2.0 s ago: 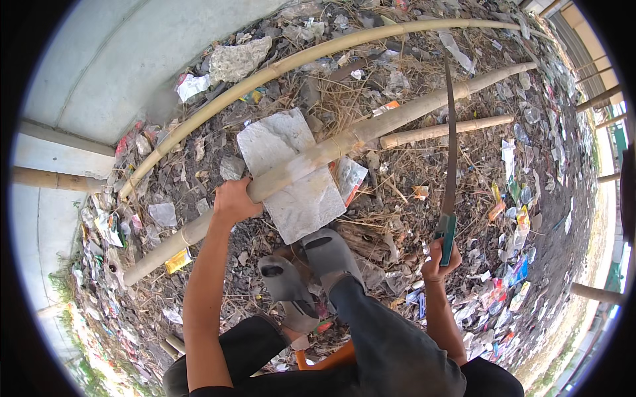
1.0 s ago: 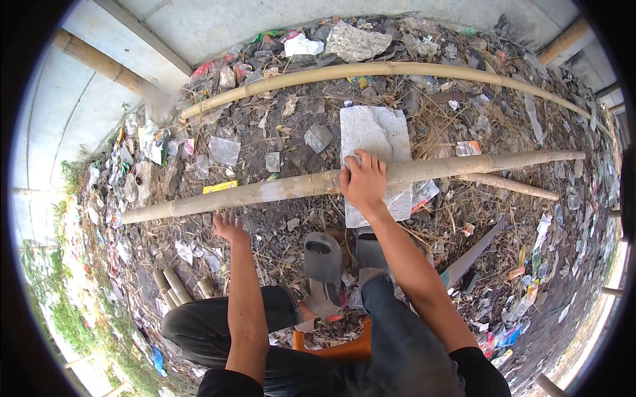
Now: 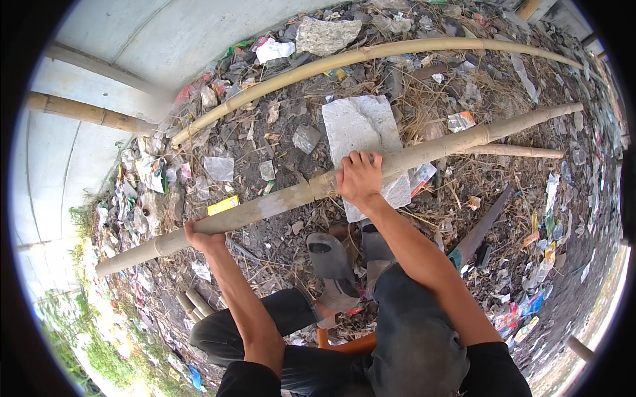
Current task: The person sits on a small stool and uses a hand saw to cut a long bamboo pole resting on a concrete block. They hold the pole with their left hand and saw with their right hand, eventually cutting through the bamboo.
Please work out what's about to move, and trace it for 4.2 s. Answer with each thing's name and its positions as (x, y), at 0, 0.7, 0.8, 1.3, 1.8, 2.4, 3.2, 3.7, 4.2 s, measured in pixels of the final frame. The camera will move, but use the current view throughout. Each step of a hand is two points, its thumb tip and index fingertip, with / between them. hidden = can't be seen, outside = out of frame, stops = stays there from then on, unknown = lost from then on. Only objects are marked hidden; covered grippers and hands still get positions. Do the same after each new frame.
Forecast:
long thick bamboo pole: (462, 141) (461, 142) (467, 141) (475, 139) (463, 138) (459, 140) (460, 140) (462, 142) (465, 140)
thick bamboo section with one node: (209, 228) (190, 267) (184, 266) (177, 249) (162, 258) (169, 258) (167, 296) (106, 346) (172, 329)
left hand: (187, 220)/(193, 220) (174, 248)/(183, 247) (172, 245)/(179, 243) (162, 287)/(156, 250) (141, 246)/(147, 240) (135, 272)/(124, 251) (136, 310)/(128, 292) (78, 351)/(82, 347) (189, 343)/(183, 346)

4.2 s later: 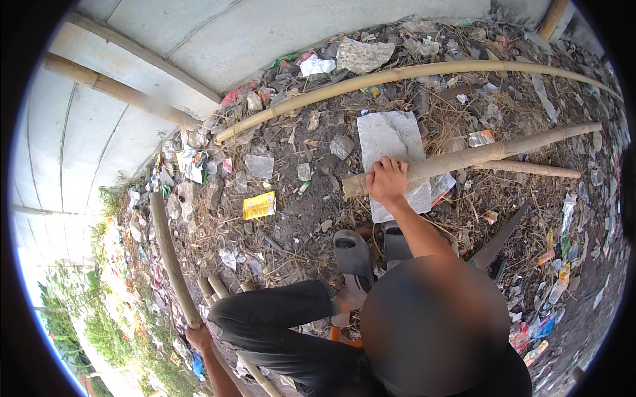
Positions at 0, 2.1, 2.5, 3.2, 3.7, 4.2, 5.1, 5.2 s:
long thick bamboo pole: (482, 154) (429, 160) (428, 157) (405, 166) (406, 161) (410, 162) (398, 161) (402, 160)
left hand: (201, 324)/(193, 326) (240, 221)/(244, 205) (302, 214)/(305, 179) (272, 217)/(270, 195) (336, 201)/(331, 166) (352, 188)/(352, 165) (337, 185)/(340, 158) (357, 185)/(360, 153)

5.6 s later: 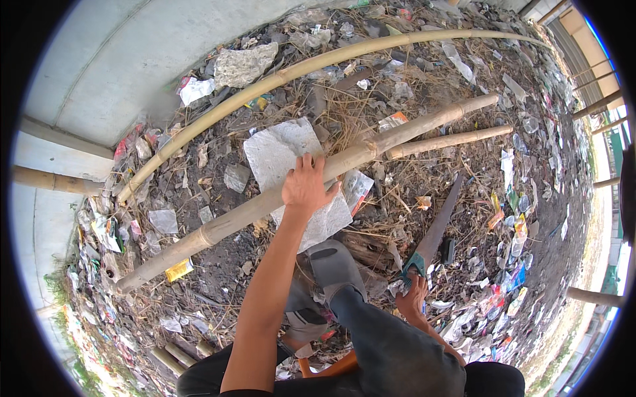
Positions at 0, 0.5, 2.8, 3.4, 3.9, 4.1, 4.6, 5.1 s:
hand saw with green handle: (435, 233) (440, 231) (439, 233) (470, 221) (483, 209) (474, 205) (423, 200) (399, 208)
long thick bamboo pole: (296, 186) (303, 178) (297, 182) (309, 188) (310, 189) (311, 189) (300, 186) (296, 182)
left hand: (333, 185)/(320, 159) (332, 182)/(317, 156) (332, 190)/(322, 163) (336, 194)/(317, 177) (332, 194)/(312, 179) (333, 194)/(314, 176) (330, 190)/(316, 171) (336, 181)/(312, 166)
right hand: (402, 292)/(410, 273) (401, 283)/(411, 268) (400, 282)/(411, 266) (454, 265)/(462, 256) (460, 269)/(473, 258) (454, 267)/(467, 257) (433, 270)/(441, 259) (401, 268)/(411, 252)

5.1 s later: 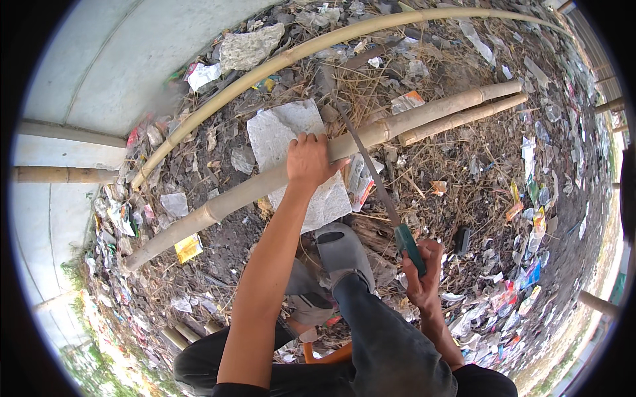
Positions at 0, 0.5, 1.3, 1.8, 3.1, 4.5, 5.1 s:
hand saw with green handle: (386, 198) (389, 189) (388, 197) (383, 193) (381, 190) (393, 220) (401, 223)
right hand: (408, 259)/(420, 242) (417, 260)/(419, 258) (411, 263)/(412, 271) (409, 257)/(410, 265) (401, 251)/(403, 258) (415, 290)/(414, 296) (424, 298)/(423, 306)

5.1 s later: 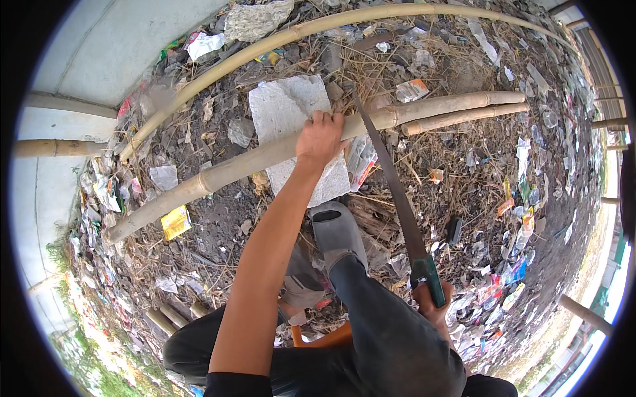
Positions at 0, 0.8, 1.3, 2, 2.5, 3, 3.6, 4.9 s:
hand saw with green handle: (401, 205) (391, 169) (395, 185) (385, 159) (398, 199) (398, 214) (397, 215) (403, 201)
right hand: (421, 283)/(420, 291) (413, 239)/(413, 249) (416, 255)/(415, 266) (406, 225)/(406, 235) (422, 275)/(420, 285) (415, 290)/(413, 299) (413, 283)/(411, 292) (423, 275)/(421, 283)

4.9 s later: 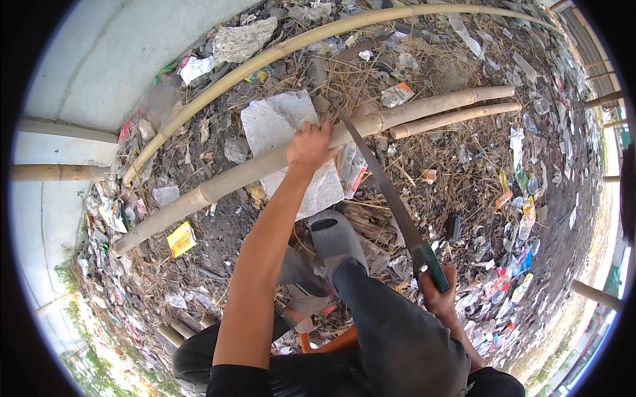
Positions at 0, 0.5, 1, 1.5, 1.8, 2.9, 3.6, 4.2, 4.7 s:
hand saw with green handle: (396, 204) (397, 209) (398, 215) (354, 127) (393, 144) (486, 235) (435, 182) (441, 149) (406, 168)
long thick bamboo pole: (293, 153) (295, 157) (299, 154) (295, 150) (300, 154) (270, 181) (270, 181) (270, 181) (301, 151)
right hand: (422, 274)/(420, 282) (412, 267)/(413, 277) (416, 278)/(417, 287) (373, 175)/(374, 179) (393, 223)/(392, 228) (466, 293)/(461, 297) (449, 277)/(446, 281) (440, 261)/(440, 265) (419, 227)/(419, 237)

